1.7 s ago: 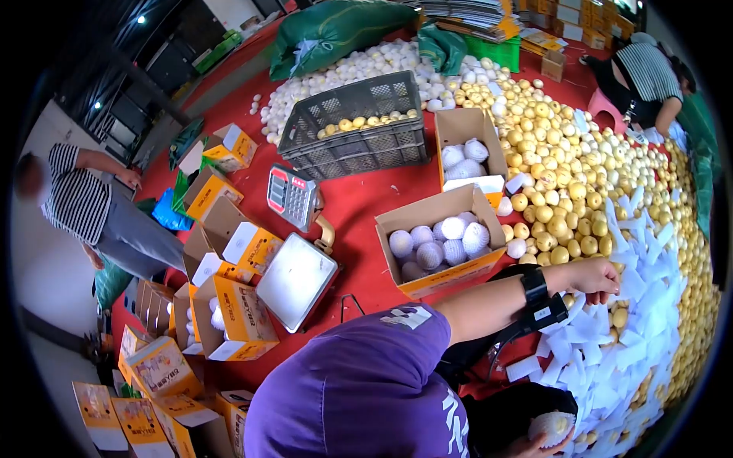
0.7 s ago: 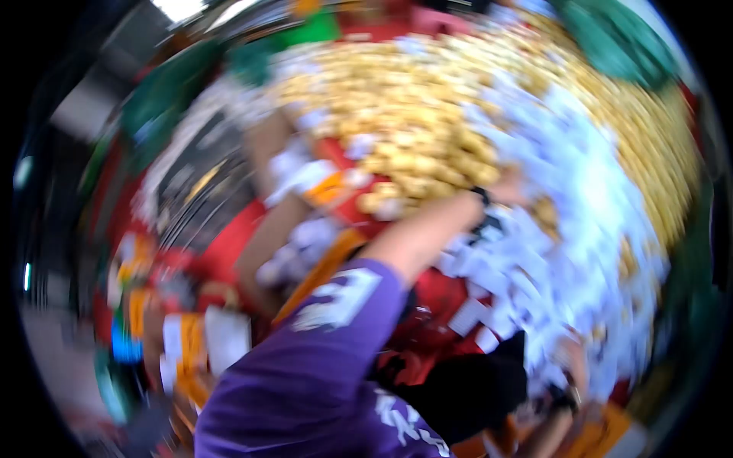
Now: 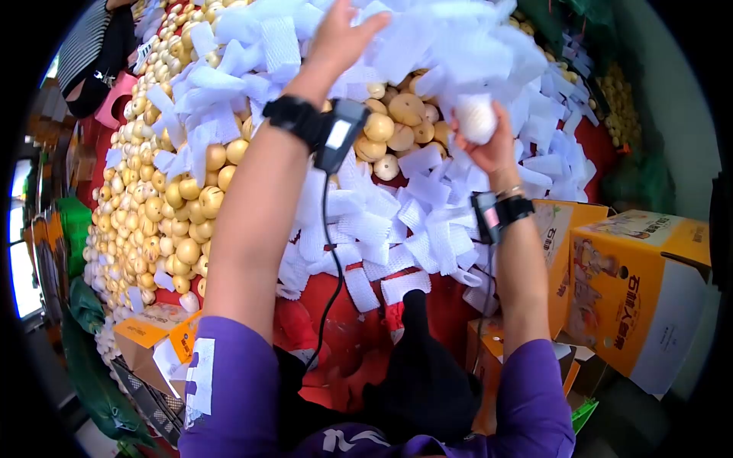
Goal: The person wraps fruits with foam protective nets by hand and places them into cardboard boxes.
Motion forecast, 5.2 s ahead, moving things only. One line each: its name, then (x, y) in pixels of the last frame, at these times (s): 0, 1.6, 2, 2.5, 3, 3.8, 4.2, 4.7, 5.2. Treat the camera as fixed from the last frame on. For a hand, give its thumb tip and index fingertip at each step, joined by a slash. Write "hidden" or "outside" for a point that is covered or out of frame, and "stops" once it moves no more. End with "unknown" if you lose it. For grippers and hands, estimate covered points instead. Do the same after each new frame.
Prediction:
yellow fruit in white foam net: (474, 118) (429, 262) (405, 258) (378, 265) (489, 335) hidden hidden hidden hidden
white foam net sleeve: hidden (408, 278) (397, 254) (389, 256) (485, 331) hidden hidden hidden hidden
white foam net sleeve: hidden hidden hidden hidden (306, 185) (372, 239) (376, 257) (358, 232) (314, 203)
left hand: (384, 31)/(355, 1) (394, 254)/(400, 251) (394, 285)/(392, 245) (376, 284)/(374, 243) (332, 211)/(317, 195) (386, 294)/(391, 273) (380, 282)/(380, 253) (344, 235)/(353, 227) (312, 219)/(312, 202)
right hand: (488, 106)/(458, 106) (434, 263)/(411, 225) (394, 253)/(412, 212) (403, 250)/(405, 255) (476, 357)/(503, 315) (435, 300)/(447, 256) (390, 275)/(392, 254) (347, 200)/(351, 201) (395, 156)/(379, 149)

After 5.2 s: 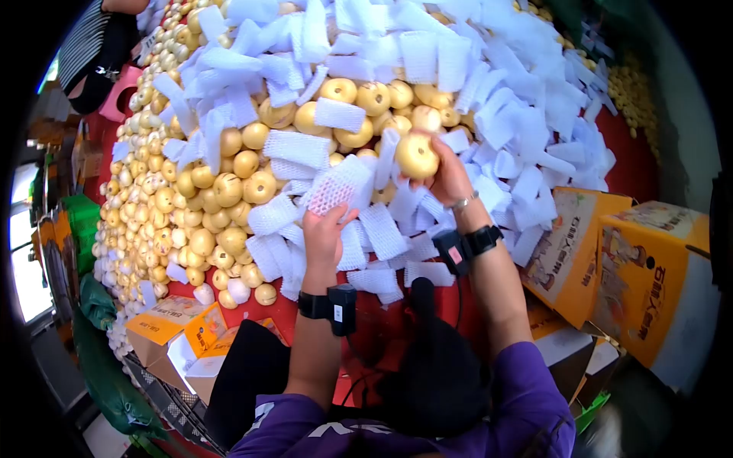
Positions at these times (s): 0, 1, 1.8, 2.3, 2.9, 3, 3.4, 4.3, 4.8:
white foam net sleeve: (339, 188) (393, 193) (378, 74) (420, 111) (518, 256) (540, 285) (536, 278) (483, 398) (330, 406)
small yellow fruit: (417, 156) (415, 218) (460, 234) (513, 269) (602, 437) (605, 431) (564, 444) hidden hidden
large purple-striped yellow fruit: hidden hidden hidden (419, 157) outside (546, 448) (542, 453) outside outside
left hand: (341, 204)/(340, 186) (431, 240)/(410, 194) (389, 103)/(385, 91) (374, 135)/(422, 122) outside/(544, 430) outside/(565, 422) outside/(560, 428) outside outside
right hand: (430, 138)/(412, 131) (441, 193)/(406, 222) (475, 214)/(454, 218) (538, 258)/(511, 252) (607, 443)/(611, 429) (610, 436)/(615, 424) (568, 449)/(573, 438) outside/(498, 448) outside

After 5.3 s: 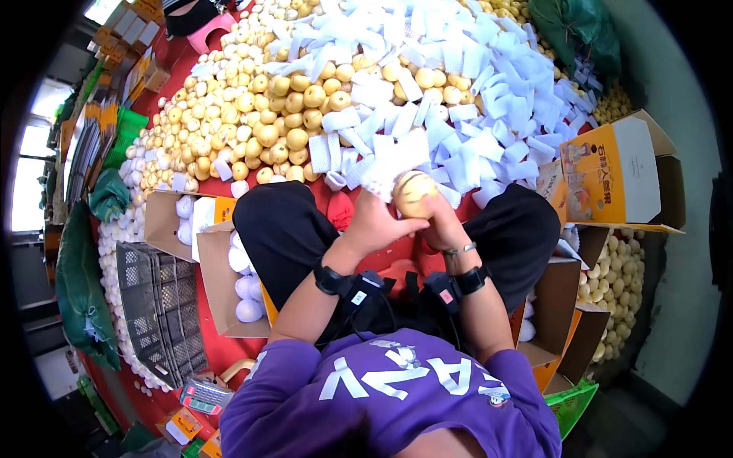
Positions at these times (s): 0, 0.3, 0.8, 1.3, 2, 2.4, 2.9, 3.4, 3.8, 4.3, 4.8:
white foam net sleeve: (392, 165) (396, 175) (387, 178) (400, 193) (453, 184) (423, 247) (440, 232) (373, 238) (329, 238) hidden hidden
large purple-striped yellow fruit: (413, 194) (412, 204) (403, 201) (392, 200) (456, 172) (422, 243) (438, 242) (360, 254) (305, 249) (313, 231) (154, 227)
white foam net sleeve: hidden hidden hidden hidden (411, 157) (389, 243) (424, 258) (346, 241) (280, 222) (316, 233) (155, 226)
left hand: (424, 219)/(406, 168) (421, 233)/(410, 184) (414, 235)/(408, 184) (405, 217)/(389, 187) (418, 158)/(424, 141) (408, 204)/(407, 215) (388, 235)/(414, 233) (379, 279)/(352, 242) (326, 275)/(312, 211) (279, 299)/(292, 229) (187, 220)/(164, 219)
right hand: (432, 187)/(407, 178) (443, 183)/(399, 190) (447, 185)/(419, 197) (417, 217)/(426, 202) (453, 201)/(478, 156) (438, 265)/(436, 179) (472, 232)/(421, 204) (366, 249)/(373, 164) (297, 235)/(316, 158) (361, 178)/(355, 174) (261, 230)/(251, 229)

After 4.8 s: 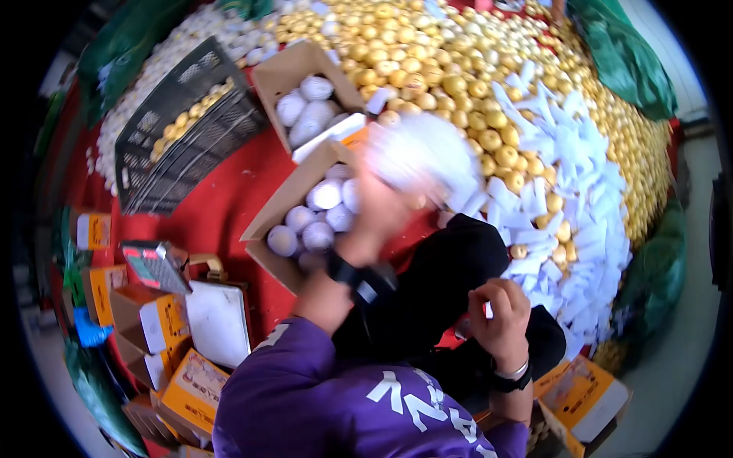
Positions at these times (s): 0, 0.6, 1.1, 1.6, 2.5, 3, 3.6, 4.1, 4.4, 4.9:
large purple-striped yellow fruit: (418, 157) (375, 91) hidden hidden hidden hidden hidden hidden hidden hidden
white foam net sleeve: (424, 160) (375, 91) hidden hidden hidden hidden hidden hidden hidden hidden
white foam net sleeve: hidden (492, 188) (502, 201) (593, 248) (526, 174) (593, 275) (563, 313) (530, 328) (516, 334) (513, 348)
round yellow fruit: hidden hidden hidden hidden hidden (588, 286) (556, 333) (533, 325) (528, 336) (530, 350)
white foam net sleeve: hidden hidden hidden hidden hidden hidden hidden hidden (510, 292) (513, 325)
left hand: (430, 184)/(389, 132) (502, 154)/(502, 142) (508, 199)/(512, 189) (621, 255)/(620, 241) (518, 194)/(518, 186) (585, 270)/(590, 279) (550, 350)/(562, 328) (534, 331)/(540, 310) (517, 283)/(501, 278) (532, 314)/(537, 308)

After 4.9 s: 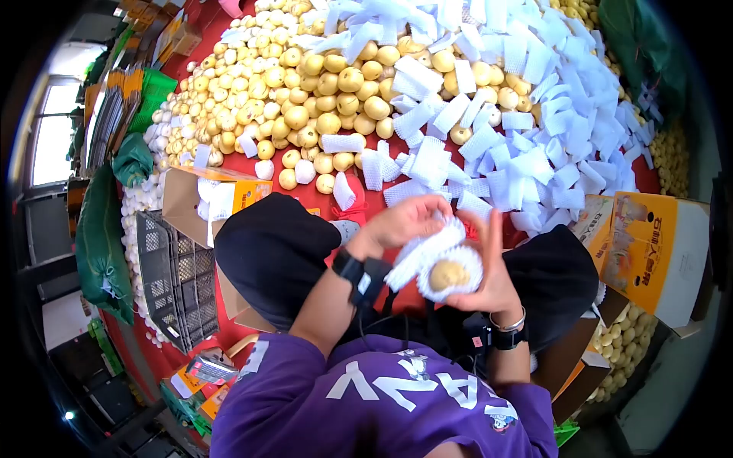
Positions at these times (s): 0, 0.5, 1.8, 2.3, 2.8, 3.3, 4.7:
white foam net sleeve: (450, 275) (470, 282) (595, 350) hidden hidden hidden hidden
round yellow fruit: (450, 275) (470, 282) (595, 350) hidden hidden hidden hidden
white foam net sleeve: (421, 252) (449, 268) (593, 347) hidden hidden hidden hidden
white foam net sleeve: (344, 191) (344, 191) (344, 191) (397, 205) (462, 224) (467, 217) (420, 187)
left hand: (437, 221)/(447, 206) (372, 248)/(403, 259) (495, 252)/(497, 246) (348, 199)/(335, 193) (444, 214)/(444, 187) (422, 213)/(431, 210) (453, 254)/(446, 204)
right hand: (451, 296)/(486, 210) (485, 293)/(467, 234) (590, 350)/(606, 336) (615, 320)/(619, 309) (452, 219)/(460, 185) (457, 200)/(451, 208) (453, 232)/(446, 209)

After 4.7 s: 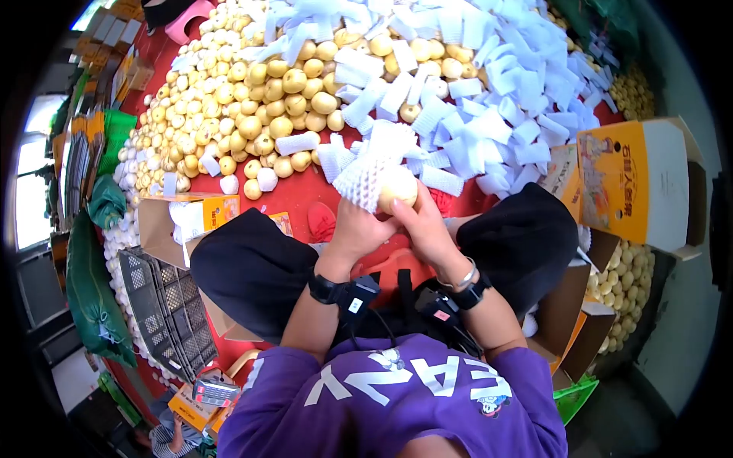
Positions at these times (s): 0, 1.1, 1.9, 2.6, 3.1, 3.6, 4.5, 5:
white foam net sleeve: (373, 167) (390, 173) (404, 253) (400, 243) (499, 289) (544, 309) hidden hidden
pale yellow fruit: (395, 188) (405, 192) (417, 239) (400, 234) (391, 223) (537, 311) hidden hidden
white foam net sleeve: (330, 161) (330, 151) (402, 227) (400, 232) (378, 222) (531, 312) hidden hidden
white foam net sleeve: hidden (327, 187) (327, 187) (327, 187) (327, 187) (330, 186) (388, 199) (268, 177)
left hand: (406, 217)/(389, 169) (334, 154)/(319, 148) (343, 219)/(378, 218) (372, 267)/(403, 221) (379, 218)/(387, 219) (334, 187)/(311, 171) (358, 186)/(377, 184) (270, 183)/(265, 177)
right hand: (400, 195)/(393, 176) (404, 185)/(404, 167) (432, 230)/(397, 196) (415, 198)/(397, 202) (395, 245)/(401, 209) (561, 304)/(561, 306) (384, 171)/(382, 181) (319, 156)/(325, 142)

